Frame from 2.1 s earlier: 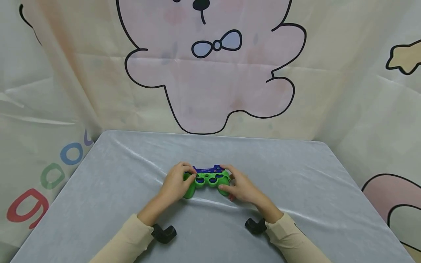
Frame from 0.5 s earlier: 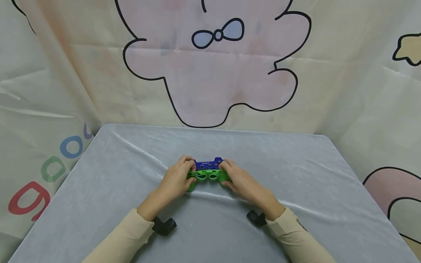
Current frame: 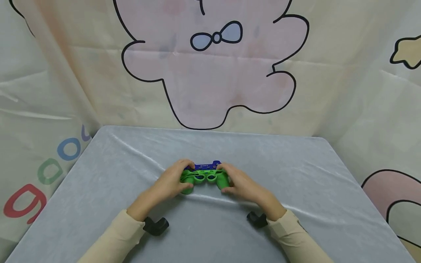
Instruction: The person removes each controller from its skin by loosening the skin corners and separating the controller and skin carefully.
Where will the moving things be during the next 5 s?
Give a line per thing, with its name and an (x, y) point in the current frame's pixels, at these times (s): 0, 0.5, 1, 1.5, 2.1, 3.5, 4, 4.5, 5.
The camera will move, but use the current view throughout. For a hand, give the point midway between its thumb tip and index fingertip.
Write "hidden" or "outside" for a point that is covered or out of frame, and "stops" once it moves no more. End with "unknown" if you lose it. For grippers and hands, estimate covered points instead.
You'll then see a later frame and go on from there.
green silicone controller skin: (205, 178) (205, 177) (208, 170) (208, 163) (208, 163) (207, 163) stops
blue game controller: (205, 168) (205, 167) (208, 164) (208, 161) (209, 160) (208, 161) stops
left hand: (196, 179) (190, 184) (194, 175) (191, 167) (191, 166) (190, 168) (189, 169) stops
right hand: (221, 181) (223, 182) (226, 172) (226, 166) (225, 166) (224, 169) stops

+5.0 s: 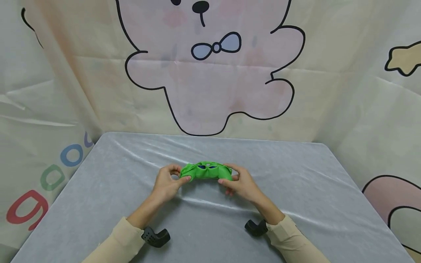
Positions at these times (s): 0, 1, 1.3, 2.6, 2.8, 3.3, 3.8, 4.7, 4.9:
green silicone controller skin: (207, 170) (209, 171) (211, 170) (210, 172) (210, 173) (210, 176) (210, 184) (209, 176) (210, 176)
blue game controller: (207, 167) (202, 168) (201, 167) (203, 170) (203, 171) (204, 173) (205, 176) (202, 172) (203, 173)
left hand: (189, 177) (198, 177) (198, 177) (195, 173) (194, 173) (190, 171) (192, 174) (191, 169) (191, 169)
right hand: (223, 174) (222, 173) (223, 172) (223, 174) (224, 174) (224, 175) (221, 184) (226, 177) (226, 180)

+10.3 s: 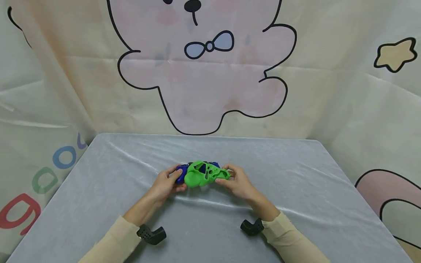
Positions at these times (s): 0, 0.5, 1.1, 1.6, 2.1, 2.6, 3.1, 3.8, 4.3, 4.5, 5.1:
green silicone controller skin: (205, 174) (206, 171) (217, 161) (218, 161) (211, 169) (203, 171) (204, 177) (204, 176) (201, 177) stops
left hand: (183, 168) (182, 168) (184, 167) (184, 172) (193, 167) (193, 165) (193, 171) (189, 172) (185, 168) (184, 164) (188, 167)
right hand: (222, 179) (221, 178) (224, 162) (226, 160) (220, 168) (218, 169) (225, 175) (221, 166) stops

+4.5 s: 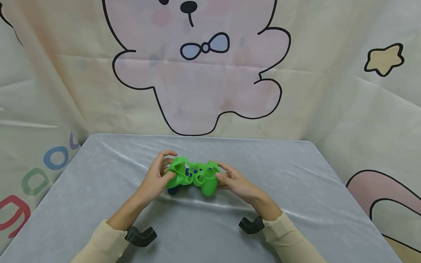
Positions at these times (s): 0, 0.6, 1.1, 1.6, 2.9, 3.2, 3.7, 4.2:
green silicone controller skin: (194, 175) (195, 175) (201, 172) (195, 167) (149, 170) (135, 175) (129, 183) (125, 183)
left hand: (179, 164) (183, 167) (186, 164) (179, 159) (133, 162) (119, 167) (118, 178) (113, 174)
right hand: (215, 169) (215, 169) (220, 167) (220, 163) (176, 167) (161, 171) (149, 183) (162, 176)

